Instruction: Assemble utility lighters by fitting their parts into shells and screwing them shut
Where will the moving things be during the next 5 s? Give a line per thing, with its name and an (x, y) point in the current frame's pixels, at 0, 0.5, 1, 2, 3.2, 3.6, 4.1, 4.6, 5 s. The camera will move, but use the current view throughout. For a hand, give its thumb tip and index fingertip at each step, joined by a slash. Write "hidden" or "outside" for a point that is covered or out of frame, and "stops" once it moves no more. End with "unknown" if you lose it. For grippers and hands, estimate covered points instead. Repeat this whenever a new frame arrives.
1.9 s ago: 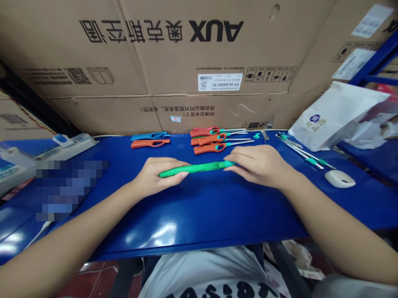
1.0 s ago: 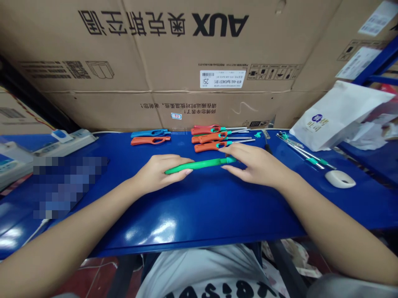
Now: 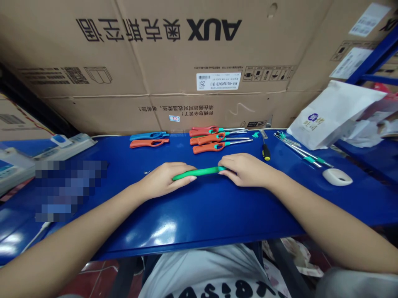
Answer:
green utility lighter: (213, 171) (219, 175) (223, 175) (222, 182) (223, 180) (229, 178) stops
black and yellow screwdriver: (265, 149) (265, 149) (229, 156) (167, 168) (183, 158) (220, 147) (220, 152) stops
tiny silver screw: hidden hidden hidden (142, 174) (156, 162) (173, 160) (193, 158) (193, 162) (205, 174)
left hand: (195, 180)/(199, 173) (192, 183)/(194, 176) (199, 187)/(202, 178) (202, 192)/(208, 182) (201, 193)/(207, 180) (195, 167)/(202, 166) (186, 160)/(194, 157) (192, 162)/(193, 160) (198, 172)/(198, 169)
right hand: (221, 173)/(223, 173) (228, 172)/(231, 165) (265, 148)/(270, 145) (175, 164)/(173, 170) (195, 153)/(192, 156) (224, 144)/(233, 150) (225, 147)/(230, 153) (223, 149)/(227, 154) (225, 148)/(227, 151)

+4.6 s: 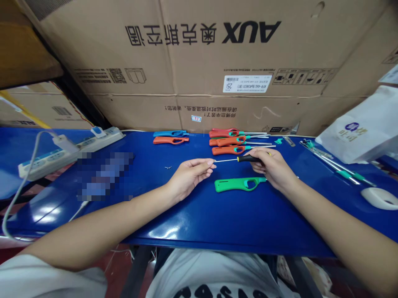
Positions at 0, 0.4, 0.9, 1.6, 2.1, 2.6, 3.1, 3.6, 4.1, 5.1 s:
black and yellow screwdriver: (243, 158) (244, 157) (252, 155) (252, 159) (252, 161) (251, 162) (250, 165) (252, 159) (240, 160) (240, 158)
tiny silver screw: (214, 162) (226, 176) (228, 171) (222, 175) (220, 177) (222, 179) (222, 180) hidden hidden (216, 176)
left hand: (213, 162)/(214, 160) (219, 174)/(218, 170) (227, 200)/(228, 186) (225, 183)/(221, 171) (224, 181)/(223, 181) (225, 183)/(224, 182) (225, 184)/(224, 183) (228, 204)/(230, 171) (223, 194)/(222, 176) (221, 181)/(222, 176)
right hand: (247, 153)/(250, 159) (249, 152)/(250, 155) (255, 142)/(257, 149) (261, 143)/(257, 151) (263, 143)/(257, 153) (261, 145)/(257, 154) (258, 153)/(254, 152) (255, 142)/(261, 137) (237, 145)/(241, 145) (246, 140)/(253, 141)

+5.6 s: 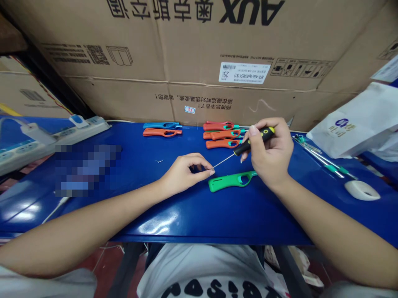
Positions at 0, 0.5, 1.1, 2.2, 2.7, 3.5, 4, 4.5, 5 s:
black and yellow screwdriver: (239, 150) (236, 154) (233, 162) (230, 165) (228, 162) (230, 162) (227, 164) (226, 165) (230, 166)
tiny silver screw: (213, 168) (214, 173) (216, 181) (216, 182) (216, 183) hidden hidden hidden hidden
left hand: (215, 172)/(214, 172) (215, 176)/(215, 177) (216, 197)/(222, 177) (217, 195)/(222, 179) (219, 198)/(223, 180) (220, 201)/(225, 182) stops
right hand: (250, 127)/(256, 131) (240, 139)/(248, 130) (229, 153)/(235, 143) (226, 167)/(225, 138) (227, 160)/(225, 135) (223, 159)/(226, 137) (235, 156)/(220, 139) (231, 158)/(221, 145) (228, 163)/(221, 150)

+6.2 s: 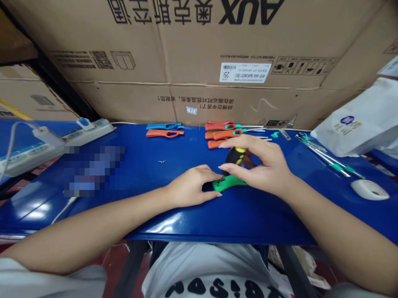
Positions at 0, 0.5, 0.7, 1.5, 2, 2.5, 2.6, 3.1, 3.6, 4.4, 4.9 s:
green utility lighter: (242, 180) (243, 178) (242, 179) (242, 179) (241, 178) (242, 177) (243, 176) (240, 177) (238, 178) (241, 181) (240, 188)
black and yellow screwdriver: (229, 163) (228, 162) (233, 164) (226, 162) (230, 161) (225, 163) (226, 164) (226, 162) (229, 163) (265, 123) (243, 149)
orange utility lighter: (218, 144) (218, 144) (218, 144) (218, 144) (218, 144) (218, 144) (218, 144) (218, 144) (218, 144) (218, 144) (234, 149)
left hand: (222, 196)/(226, 182) (222, 194)/(227, 180) (221, 194)/(225, 182) (221, 194)/(226, 180) (221, 194)/(224, 183) (220, 193)/(224, 182) (220, 193)/(222, 185) (220, 193)/(226, 177) (220, 192)/(224, 182) (212, 188)/(222, 171) (210, 190)/(218, 182)
right hand: (226, 165)/(220, 145) (234, 157)/(217, 138) (228, 167)/(223, 153) (232, 161)/(214, 141) (223, 163)/(223, 149) (227, 164)/(215, 149) (227, 165)/(215, 153) (224, 157)/(218, 149) (220, 164)/(218, 154) (248, 125)/(246, 125) (233, 157)/(234, 149)

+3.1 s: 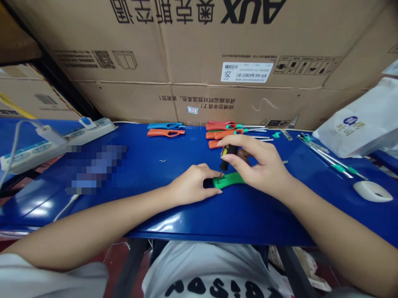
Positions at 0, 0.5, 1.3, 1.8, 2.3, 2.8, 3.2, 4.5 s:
green utility lighter: (241, 177) (239, 178) (241, 181) (240, 188) (240, 183) (236, 175) (235, 177) (231, 152)
black and yellow screwdriver: (226, 161) (229, 162) (266, 123) (244, 149) (240, 154) (237, 134) (236, 143) (231, 186)
orange utility lighter: (218, 144) (218, 144) (218, 144) (234, 149) (230, 153) (234, 162) (235, 165) (232, 149)
orange utility lighter: (231, 134) (231, 134) (231, 134) (231, 134) (231, 134) (228, 131) (230, 133) (227, 175)
left hand: (220, 193)/(226, 177) (220, 192)/(224, 182) (212, 187)/(223, 171) (210, 190)/(218, 182) (215, 187)/(220, 179) (219, 172)/(213, 160) (205, 140)/(208, 132) (214, 161)/(227, 152)
right hand: (224, 157)/(218, 149) (220, 164)/(218, 154) (249, 125)/(247, 125) (234, 156)/(235, 149) (231, 160)/(230, 150) (231, 139)/(230, 132) (231, 145)/(231, 138) (238, 205)/(235, 203)

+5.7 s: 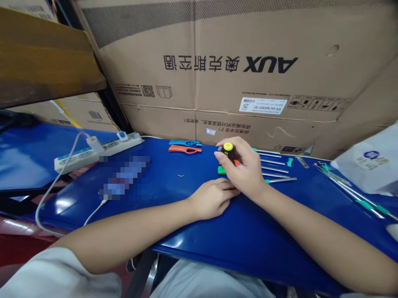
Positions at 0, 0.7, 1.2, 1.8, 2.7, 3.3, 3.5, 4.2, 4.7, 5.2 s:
black and yellow screwdriver: (228, 151) (201, 169) (217, 157) (267, 174) (270, 175) (270, 176) (270, 177) (271, 179) (268, 178) (266, 180)
orange utility lighter: hidden (260, 186) (245, 189) (265, 195) stops
tiny silver screw: (182, 175) (184, 175) (194, 171) (240, 189) (245, 192) (245, 196) (245, 197) (246, 198) (249, 191) (250, 193)
left hand: (231, 199)/(242, 198) (228, 202)/(236, 199) (236, 202)/(242, 202) (243, 203)/(242, 190) (243, 201)/(240, 200) (243, 203)/(240, 203) (242, 203)/(239, 203) (243, 202)/(240, 203) (243, 199)/(241, 195) (240, 206)/(243, 189)
right hand: (216, 153)/(216, 149) (202, 168)/(200, 165) (230, 141)/(226, 147) (280, 157)/(274, 164) (286, 155)/(279, 165) (286, 156)/(279, 164) (287, 156)/(279, 166) (289, 159)/(280, 166) (287, 162)/(274, 161) (275, 166)/(269, 167)

